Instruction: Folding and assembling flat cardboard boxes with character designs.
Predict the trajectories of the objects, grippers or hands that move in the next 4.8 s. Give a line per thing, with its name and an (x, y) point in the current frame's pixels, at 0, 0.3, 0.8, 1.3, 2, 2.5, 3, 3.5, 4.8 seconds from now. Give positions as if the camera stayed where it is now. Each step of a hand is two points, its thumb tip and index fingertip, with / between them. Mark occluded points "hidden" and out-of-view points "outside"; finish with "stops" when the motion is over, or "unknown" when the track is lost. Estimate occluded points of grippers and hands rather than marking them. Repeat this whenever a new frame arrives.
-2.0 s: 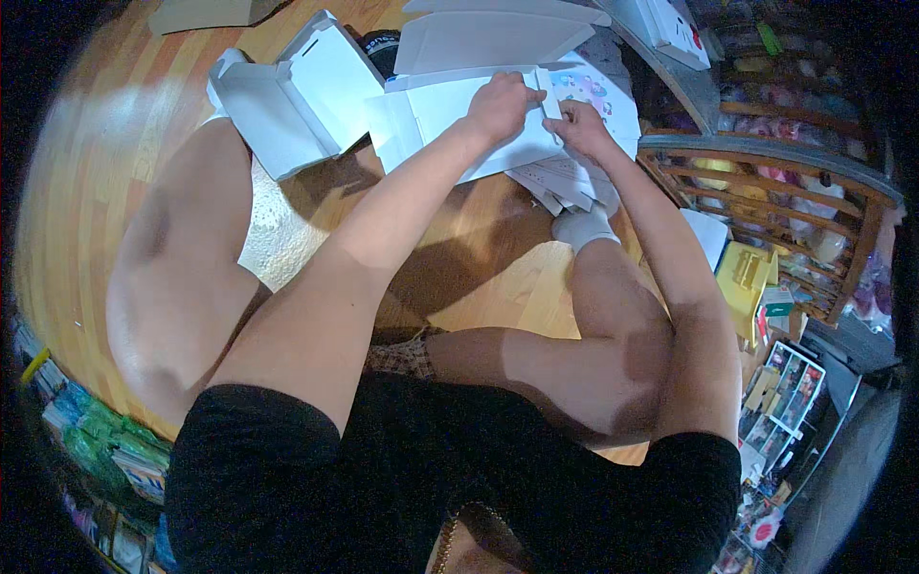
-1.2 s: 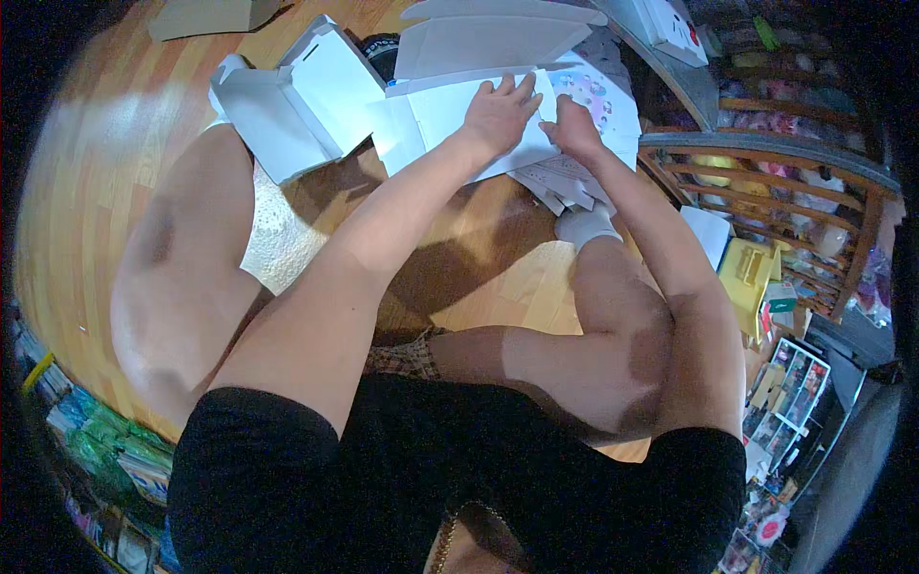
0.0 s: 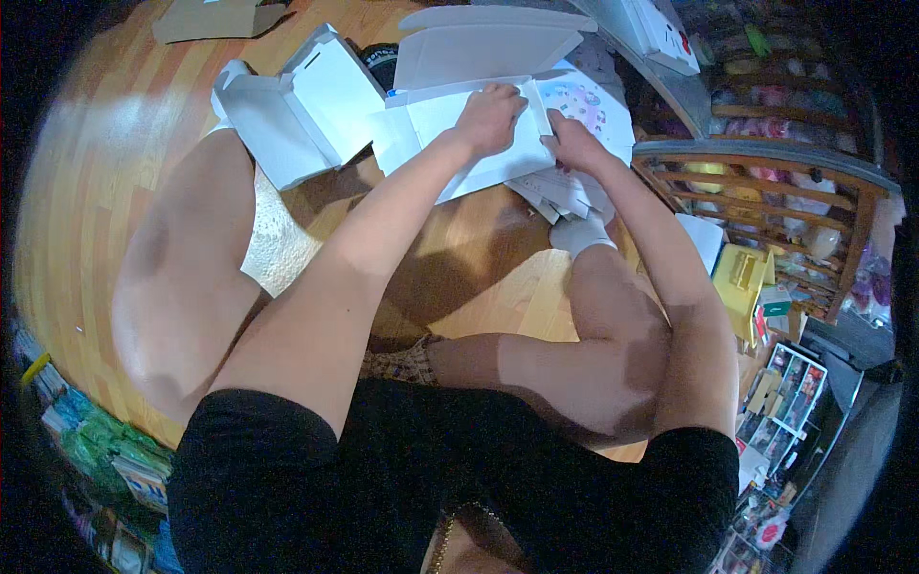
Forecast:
white folding cardboard box with cartoon print: (452, 109) (450, 109) (454, 105) (472, 103) (475, 118) (559, 128) (532, 157) (524, 141) (512, 143)
left hand: (512, 118)/(524, 102) (511, 112)/(524, 98) (508, 107)/(518, 95) (488, 93)/(491, 85) outside (662, 68)/(678, 29) (536, 117)/(550, 64) (517, 84)/(514, 75) (546, 72)/(541, 55)
right hand: (544, 139)/(549, 127) (556, 135)/(552, 122) (546, 144)/(550, 144) (541, 137)/(546, 126) (570, 117)/(568, 109) (664, 146)/(677, 122) (639, 150)/(651, 117) (608, 127)/(624, 100) (599, 97)/(620, 96)

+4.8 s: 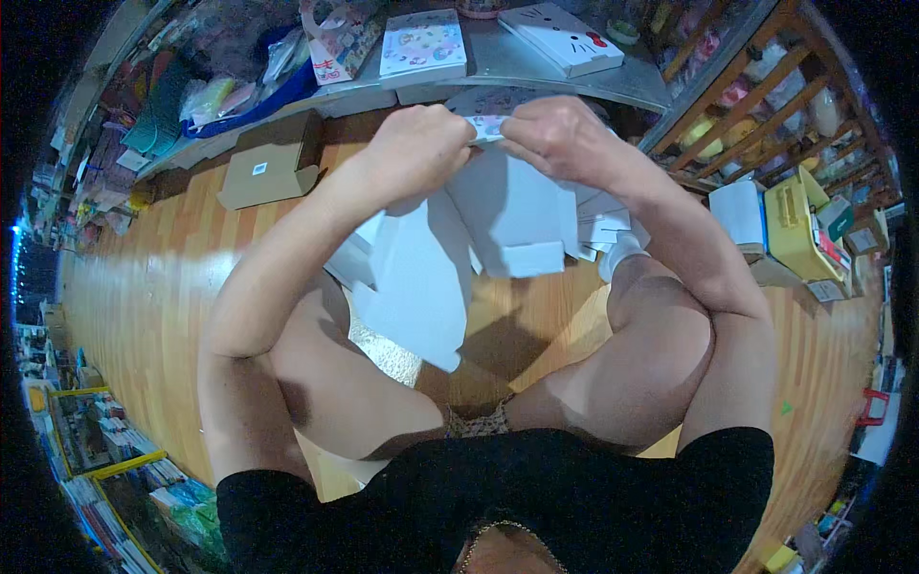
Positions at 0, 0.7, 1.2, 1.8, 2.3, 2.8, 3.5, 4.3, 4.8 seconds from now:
white folding cardboard box with cartoon print: (471, 212) (486, 130) (497, 113) (474, 121) (459, 115) (508, 208) (536, 143) (589, 191) (582, 247)
left hand: (468, 152)/(464, 141) (380, 72)/(389, 80) (378, 71)/(380, 69) (352, 54)/(365, 54) (330, 58)/(332, 46) (423, 102)/(452, 84) (429, 98)/(395, 18) (437, 121)/(441, 30) (439, 87)/(502, 114)
right hand: (507, 146)/(520, 135) (655, 39)/(622, 18) (655, 104)/(609, 63) (652, 125)/(630, 71) (587, 90)/(574, 71) (593, 112)/(560, 90) (703, 58)/(635, 30) (747, 114)/(672, 80) (733, 93)/(636, 92)

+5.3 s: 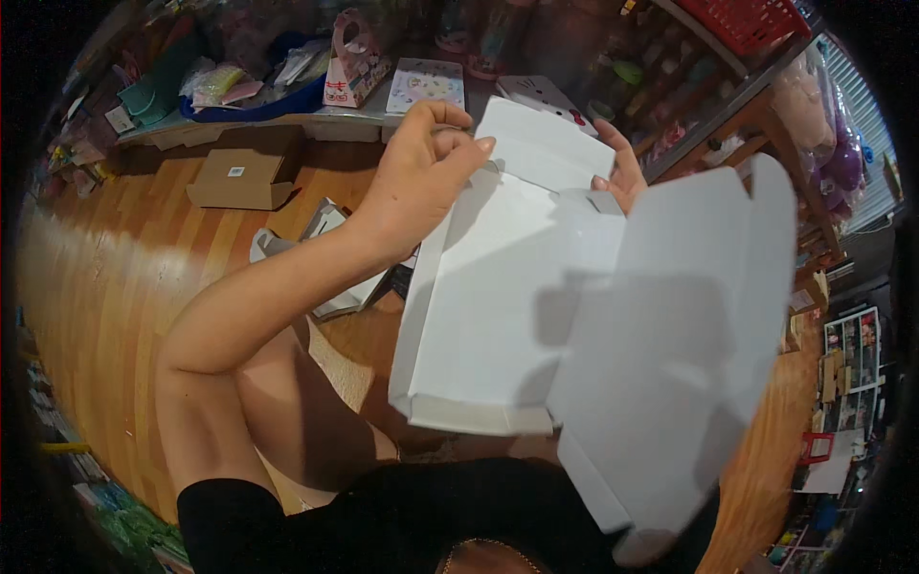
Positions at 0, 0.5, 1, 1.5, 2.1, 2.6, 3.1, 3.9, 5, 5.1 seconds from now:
white folding cardboard box with cartoon print: (538, 301) (548, 361) (545, 377) (535, 308) (523, 181) (533, 255) (508, 262) (503, 269) stops
left hand: (486, 143)/(479, 129) (504, 216)/(513, 212) (512, 261)/(520, 249) (472, 171)/(478, 177) (439, 108)/(442, 113) (475, 216)/(473, 217) (457, 221)/(455, 224) (449, 228)/(450, 224) stops
right hand: (590, 179)/(590, 140) (665, 248)/(584, 234) (630, 287)/(555, 266) (595, 176)/(570, 178) (576, 140)/(568, 112) (532, 220)/(525, 207) (509, 238)/(501, 224) (504, 250)/(496, 239) stops

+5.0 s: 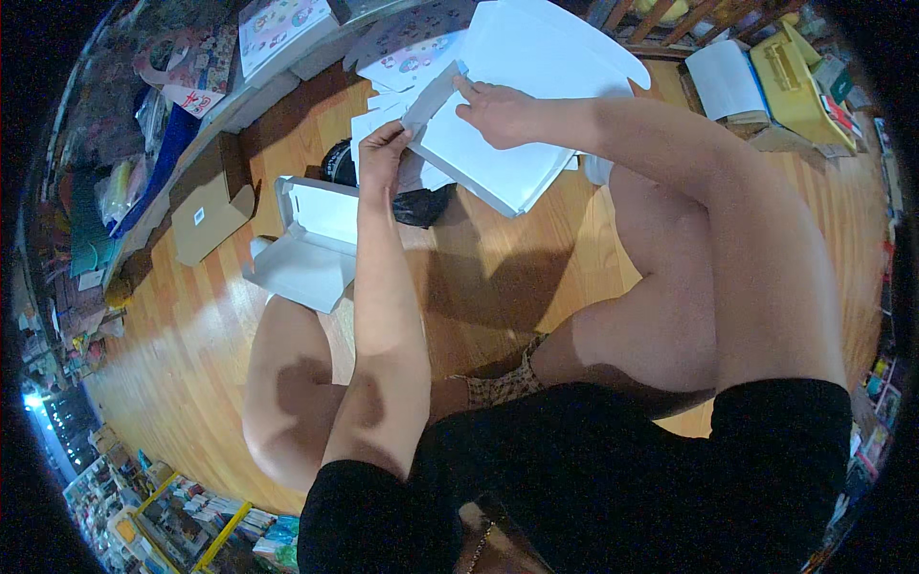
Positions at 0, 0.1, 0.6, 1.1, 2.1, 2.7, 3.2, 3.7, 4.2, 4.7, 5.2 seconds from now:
left hand: (410, 130)/(411, 121) (414, 129)/(414, 121) (414, 134)/(412, 111) (413, 136)/(414, 110) (412, 135)/(425, 105) (413, 135)/(423, 102) (410, 134)/(422, 103) (411, 136)/(422, 105) (406, 135)/(419, 109) (416, 141)/(430, 100) (420, 142)/(440, 98)
right hand: (495, 119)/(471, 107) (494, 119)/(471, 107) (496, 118)/(465, 98) (502, 113)/(468, 95) (490, 129)/(472, 116) (492, 119)/(477, 104) (485, 95)/(477, 70) (542, 24)/outside (544, 74)/(531, 53) (520, 81)/(501, 61) (508, 92)/(490, 74)

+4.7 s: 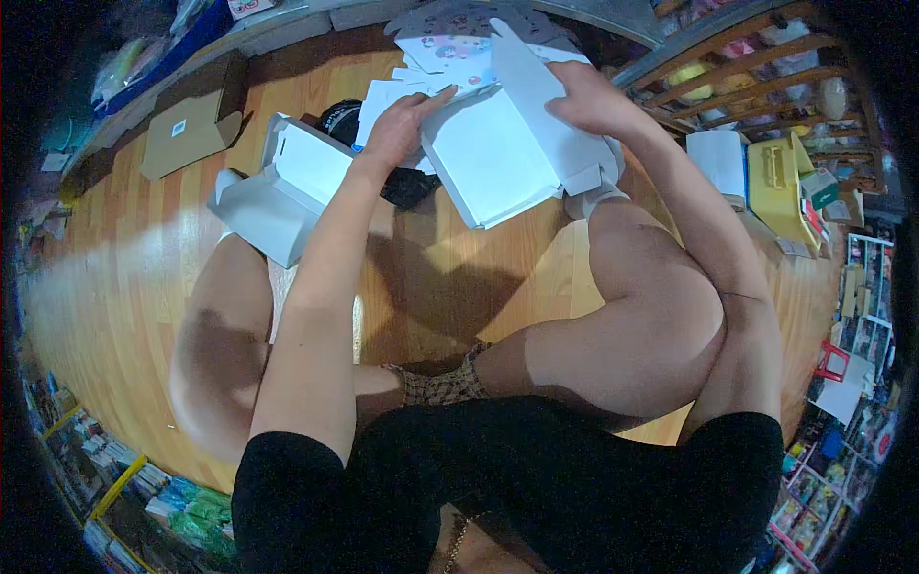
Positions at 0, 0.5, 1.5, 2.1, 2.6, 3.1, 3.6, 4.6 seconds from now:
left hand: (426, 123)/(457, 90) (429, 126)/(466, 92) (462, 92)/(465, 91) (472, 106)/(466, 92) (465, 106)/(447, 96) (463, 105)/(448, 96) (450, 113)/(442, 98) (436, 99)/(433, 87)
right hand: (552, 103)/(540, 80) (538, 108)/(525, 87) (528, 108)/(516, 89) (528, 107)/(518, 87) (533, 106)/(524, 85) (534, 104)/(523, 81) (536, 101)/(527, 78) (539, 69)/(528, 65)

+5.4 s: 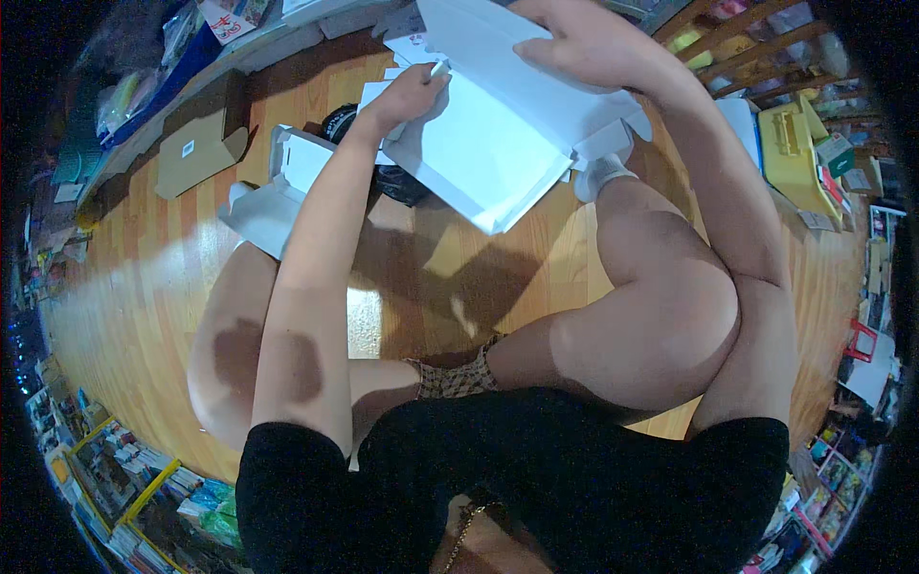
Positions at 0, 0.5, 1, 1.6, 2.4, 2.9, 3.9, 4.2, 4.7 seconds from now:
white folding cardboard box with cartoon print: (491, 132) outside (403, 5) (405, 4) outside outside outside outside (407, 4)
left hand: (452, 75)/(443, 78) outside (228, 4)/outside (245, 17)/(266, 2) (132, 30)/outside unknown
right hand: (532, 47)/(512, 33) outside outside outside outside outside (497, 43)/outside outside outside

